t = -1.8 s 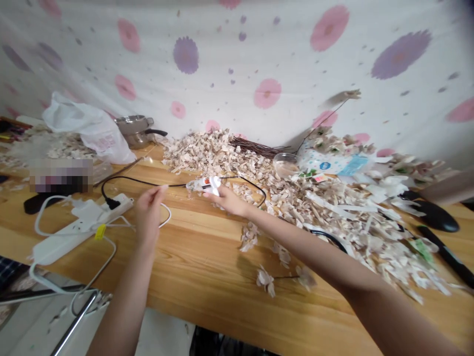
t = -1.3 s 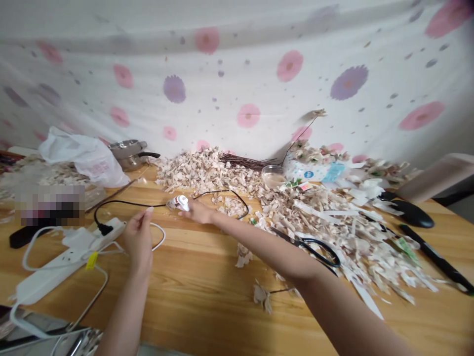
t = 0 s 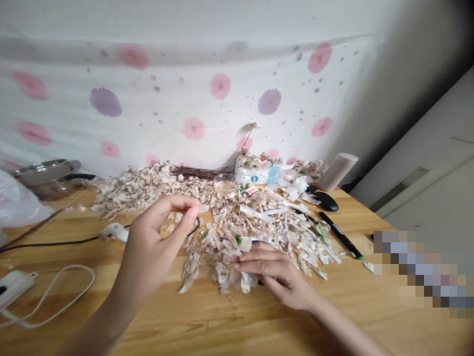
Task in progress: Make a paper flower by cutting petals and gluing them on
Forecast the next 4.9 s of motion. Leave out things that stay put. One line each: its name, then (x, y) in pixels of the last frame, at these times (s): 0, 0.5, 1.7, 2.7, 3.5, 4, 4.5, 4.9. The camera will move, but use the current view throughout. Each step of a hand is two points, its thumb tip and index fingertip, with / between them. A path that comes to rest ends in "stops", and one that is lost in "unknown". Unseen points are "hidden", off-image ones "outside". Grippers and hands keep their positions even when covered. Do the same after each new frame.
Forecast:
paper flower on a twig stem: (243, 277) (255, 256) (255, 244) (257, 246) (251, 244) (249, 245) (250, 245) (253, 250)
small paper petal: (201, 209) (229, 222) (238, 234) (245, 242) (243, 235) (241, 235) (242, 235) (244, 239)
left hand: (194, 210)/(193, 206) (222, 220)/(222, 220) (234, 233)/(236, 237) (241, 241)/(241, 245) (241, 236)/(240, 236) (240, 234)/(236, 237) (242, 234)/(240, 237) (244, 237)/(243, 239)
right hand: (254, 268)/(232, 270) (251, 255)/(250, 253) (240, 253)/(244, 252) (247, 252)/(257, 256) (248, 254)/(254, 255) (247, 252)/(254, 256) (248, 253)/(256, 258) (247, 256)/(256, 260)

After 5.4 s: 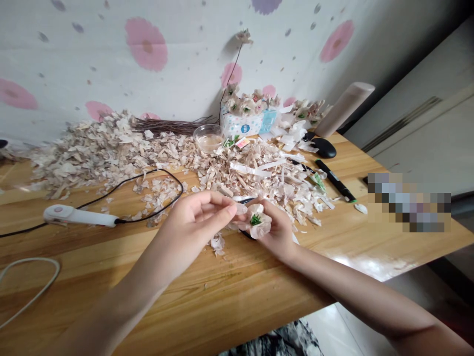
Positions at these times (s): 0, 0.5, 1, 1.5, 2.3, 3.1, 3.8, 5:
paper flower on a twig stem: (256, 221) (255, 203) (257, 211) (250, 219) (249, 224) (245, 222) (247, 220) (245, 218)
small paper petal: (241, 209) (233, 203) (238, 211) (238, 217) (239, 219) (235, 217) (237, 214) (237, 213)
left hand: (239, 205)/(241, 210) (228, 201)/(227, 203) (236, 208)/(232, 219) (233, 218)/(227, 225) (237, 217)/(233, 224) (236, 215)/(239, 221) (235, 214)/(239, 221) (237, 218)/(236, 217)
right hand: (240, 223)/(247, 222) (244, 212)/(252, 213) (245, 212)/(257, 218) (244, 215)/(253, 223) (242, 215)/(249, 223) (240, 216)/(246, 224) (240, 215)/(245, 224) (240, 217)/(252, 228)

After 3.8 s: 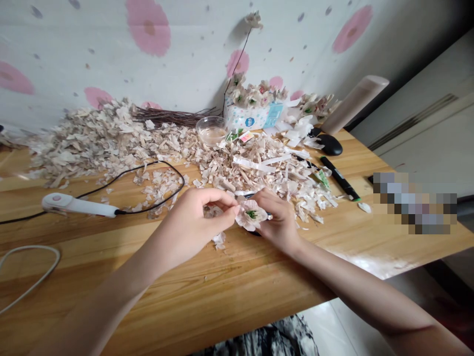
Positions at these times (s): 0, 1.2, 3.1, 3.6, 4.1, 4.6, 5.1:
paper flower on a twig stem: (250, 215) (248, 213) (249, 208) (263, 218) (263, 223) (256, 225) (253, 230)
left hand: (239, 208)/(243, 215) (241, 212)/(239, 211) (240, 204)/(242, 202) (248, 217)/(256, 219) (256, 215)/(258, 224) (250, 213)/(251, 216) (252, 217)/(245, 224)
right hand: (243, 210)/(248, 219) (242, 211)/(254, 223) (415, 190)/(409, 189) (375, 205)/(365, 199) (256, 217)/(251, 218) (254, 219)/(250, 221) (253, 220)/(249, 222)

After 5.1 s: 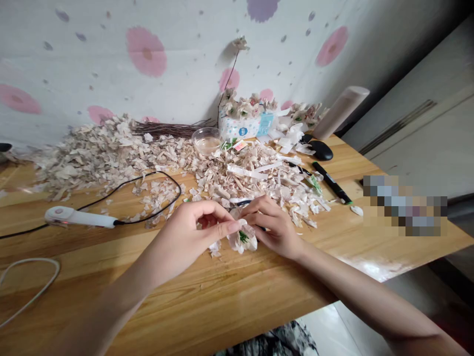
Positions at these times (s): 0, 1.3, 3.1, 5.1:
paper flower on a twig stem: (243, 236) (233, 238) (237, 231) hidden
left hand: (240, 224)/(234, 231) (231, 221)/(226, 234) (231, 217)/(232, 226) unknown

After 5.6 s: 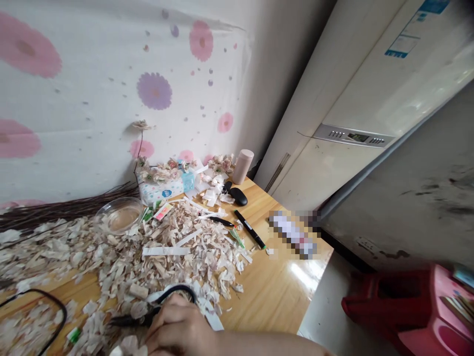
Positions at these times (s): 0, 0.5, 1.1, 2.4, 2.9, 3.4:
paper flower on a twig stem: (130, 348) (133, 353) outside outside outside outside

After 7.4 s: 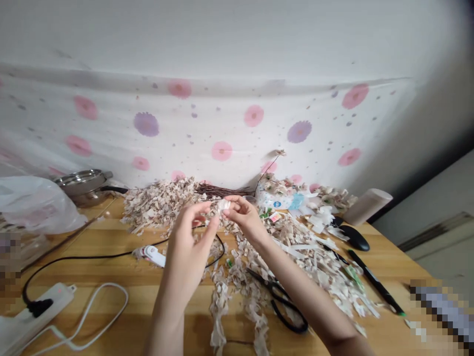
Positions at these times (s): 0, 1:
small paper petal: (224, 207) (250, 225)
left hand: (223, 217)/(217, 207) (249, 224)/(243, 227)
right hand: (223, 211)/(223, 201) (255, 227)/(251, 227)

